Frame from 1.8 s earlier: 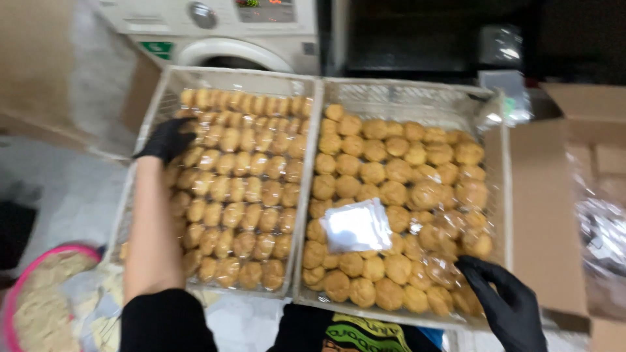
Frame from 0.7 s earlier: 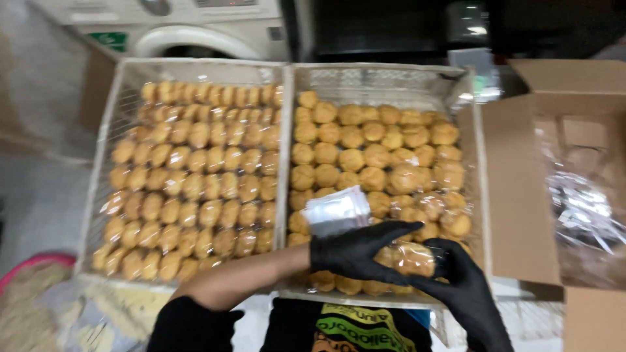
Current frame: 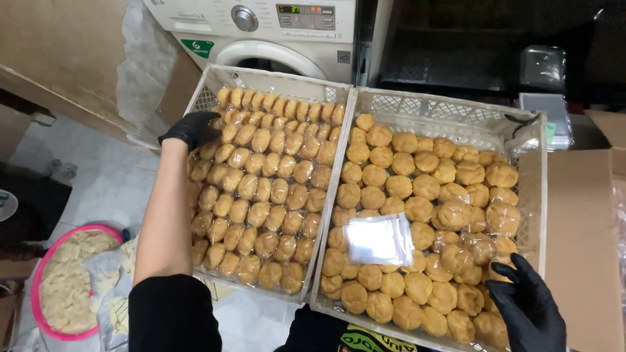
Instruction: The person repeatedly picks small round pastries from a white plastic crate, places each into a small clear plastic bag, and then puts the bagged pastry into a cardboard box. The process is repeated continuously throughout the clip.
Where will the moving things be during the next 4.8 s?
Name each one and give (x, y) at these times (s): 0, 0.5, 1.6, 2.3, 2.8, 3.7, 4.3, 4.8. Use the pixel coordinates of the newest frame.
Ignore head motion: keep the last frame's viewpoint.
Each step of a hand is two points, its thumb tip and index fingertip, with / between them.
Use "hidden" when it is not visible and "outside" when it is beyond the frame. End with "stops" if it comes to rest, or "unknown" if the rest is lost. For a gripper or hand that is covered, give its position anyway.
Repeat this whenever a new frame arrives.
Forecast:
wrapped round pastry: (501, 249) (501, 249) (473, 263) (200, 123) (215, 131) hidden hidden hidden
wrapped round pastry: (456, 258) (456, 258) (456, 258) (456, 258) (456, 258) (478, 265) (451, 275) (353, 121)
left hand: (217, 131)/(218, 113) (212, 135)/(228, 112) (467, 273)/(488, 238) (203, 133)/(206, 113) (210, 132)/(222, 115) (470, 265)/(486, 251) (453, 265)/(467, 260) (349, 122)/(359, 101)
right hand: (497, 290)/(516, 257) (526, 297)/(537, 278) (474, 304)/(524, 260) (527, 289)/(534, 279) (506, 287)/(510, 272) (495, 286)/(511, 264) (474, 287)/(473, 280) (502, 287)/(491, 275)

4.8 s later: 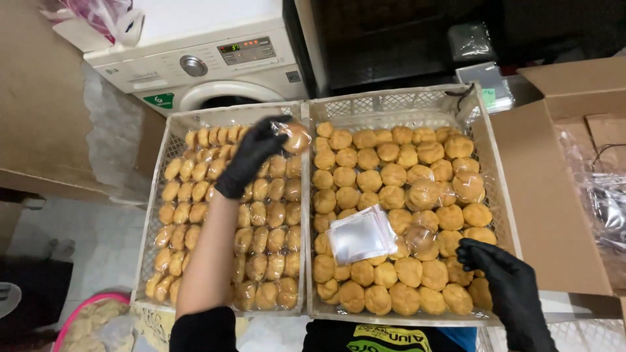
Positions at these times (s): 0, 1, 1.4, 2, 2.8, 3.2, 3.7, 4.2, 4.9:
wrapped round pastry: (421, 240) (421, 240) (421, 240) (408, 233) (272, 148) (275, 150) hidden hidden hidden
wrapped round pastry: (423, 194) (423, 194) (423, 194) (423, 194) (423, 194) (423, 194) (406, 206) (291, 141) (259, 147)
left hand: (290, 138)/(295, 118) (295, 152)/(291, 141) (323, 154)/(325, 129) (402, 246)/(414, 215) (282, 143)/(270, 135) (284, 160)/(276, 144) (393, 221)/(403, 188) (307, 159)/(305, 125) (264, 153)/(263, 136)
right hand: (470, 252)/(461, 243) (481, 259)/(471, 249) (427, 240)/(434, 230) (420, 250)/(428, 216) (439, 253)/(430, 240) (430, 237)/(425, 227) (393, 216)/(412, 193) (411, 226)/(404, 206) (421, 215)/(424, 207)

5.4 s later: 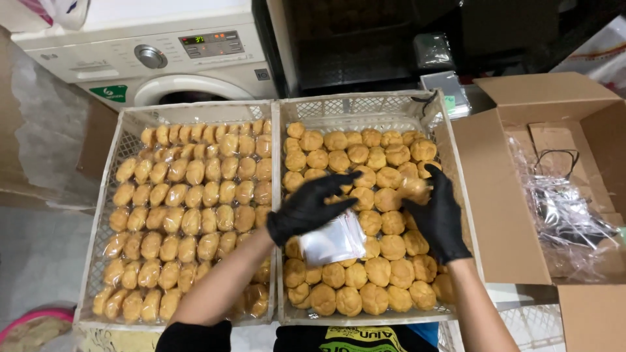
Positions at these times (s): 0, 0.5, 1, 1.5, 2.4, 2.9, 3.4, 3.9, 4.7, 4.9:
wrapped round pastry: (415, 191) (348, 196) (215, 131) hidden hidden hidden hidden hidden hidden hidden
round golden pastry: (295, 129) (295, 129) (295, 129) (295, 129) (295, 129) (295, 129) (290, 126) (346, 162) (400, 233) (398, 238)
small clear plastic bag: hidden hidden hidden hidden (327, 230) (327, 232) (321, 234) (325, 207) (394, 243) (393, 251)
left hand: (357, 203)/(345, 193) (343, 192)/(343, 172) (224, 125)/(214, 105) (234, 141)/(228, 119) (311, 221)/(317, 212) (315, 217)/(317, 214) (312, 218)/(321, 212) (311, 205)/(318, 194) (396, 252)/(385, 223) (397, 257)/(385, 229)
right hand: (405, 196)/(429, 167) (378, 226)/(384, 194) (425, 223)/(419, 215) (426, 226)/(421, 218) (331, 252)/(329, 240) (308, 136)/(310, 131) (287, 131)/(293, 124) (342, 170)/(335, 150) (411, 250)/(406, 226) (414, 256)/(412, 230)

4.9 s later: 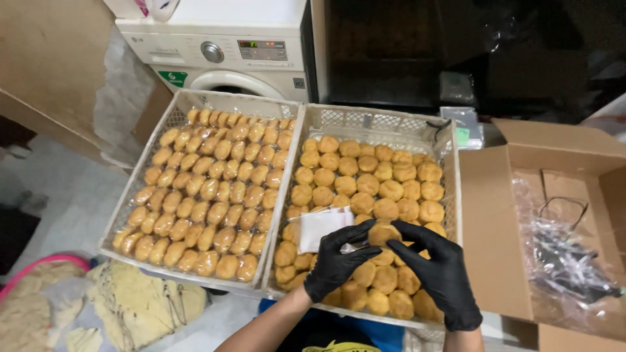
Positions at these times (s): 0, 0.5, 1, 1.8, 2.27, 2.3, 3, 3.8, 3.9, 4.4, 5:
round golden pastry: (383, 235) (351, 246) (358, 236) (384, 280) (377, 264) (375, 263) (367, 250) (365, 276) (370, 278) (391, 255) (391, 255)
small clear plastic bag: (375, 242) (354, 250) (358, 242) (383, 282) (376, 266) (374, 264) (367, 253) (366, 281) (371, 284) (399, 264) (399, 264)
left hand: (378, 250)/(373, 224) (360, 259)/(361, 234) (360, 254)/(362, 232) (392, 271)/(401, 247) (384, 253)/(391, 228) (380, 251)/(387, 226) (360, 224)/(373, 214) (362, 273)/(355, 262) (364, 276)/(368, 243) (310, 213)/(323, 195) (309, 226)/(320, 211)
right hand: (391, 247)/(395, 224) (367, 249)/(367, 242) (358, 236)/(349, 240) (401, 247)/(403, 243) (521, 253)/(511, 247) (549, 255)/(531, 249) (441, 238)/(432, 245) (387, 261)/(385, 257) (389, 265)/(390, 261) (371, 195)/(369, 196) (317, 151)/(326, 134)

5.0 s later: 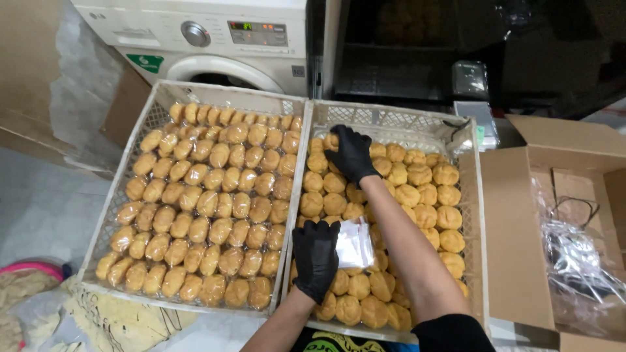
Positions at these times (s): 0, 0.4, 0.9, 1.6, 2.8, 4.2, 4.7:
round golden pastry: (332, 142) (357, 198) (417, 245) (413, 267) (409, 283) (407, 304) (389, 301)
small clear plastic bag: (352, 244) (352, 244) (354, 239) (401, 270) (410, 285) (409, 305) (391, 301)
left hand: (325, 242)/(337, 226) (334, 233)/(340, 229) (374, 250)/(380, 235) (400, 282)/(393, 278) (409, 291)/(409, 268) (413, 320)/(416, 287) (403, 309)/(403, 276)
right hand: (324, 154)/(333, 135) (348, 208)/(350, 180) (413, 250)/(421, 227) (423, 275)/(429, 253) (433, 295)/(430, 277) (434, 316)/(430, 301) (421, 313)/(411, 304)

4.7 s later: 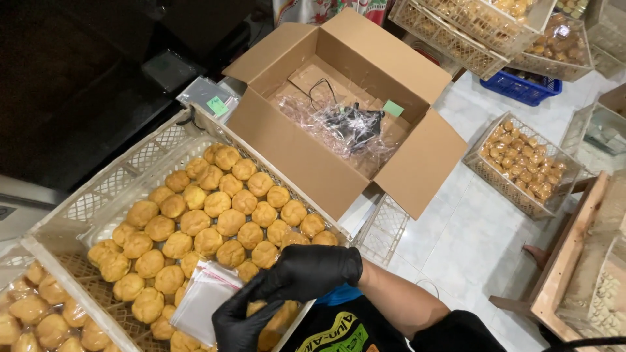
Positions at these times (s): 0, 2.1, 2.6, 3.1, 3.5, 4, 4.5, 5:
round golden pastry: (258, 309) hidden (263, 288) (262, 310) (261, 300) (268, 287) stops
round golden pastry: hidden hidden hidden hidden hidden (121, 225) (120, 226) (161, 245)
small clear plastic bag: (258, 309) hidden (263, 287) (264, 307) (259, 299) (268, 287) stops
right hand: (270, 301)/(257, 305) (282, 261)/(272, 252) (277, 284)/(275, 269) (282, 277)/(270, 284) (261, 283)/(255, 276) (209, 211)/(212, 202) (131, 234)/(127, 210) (180, 242)/(171, 223)

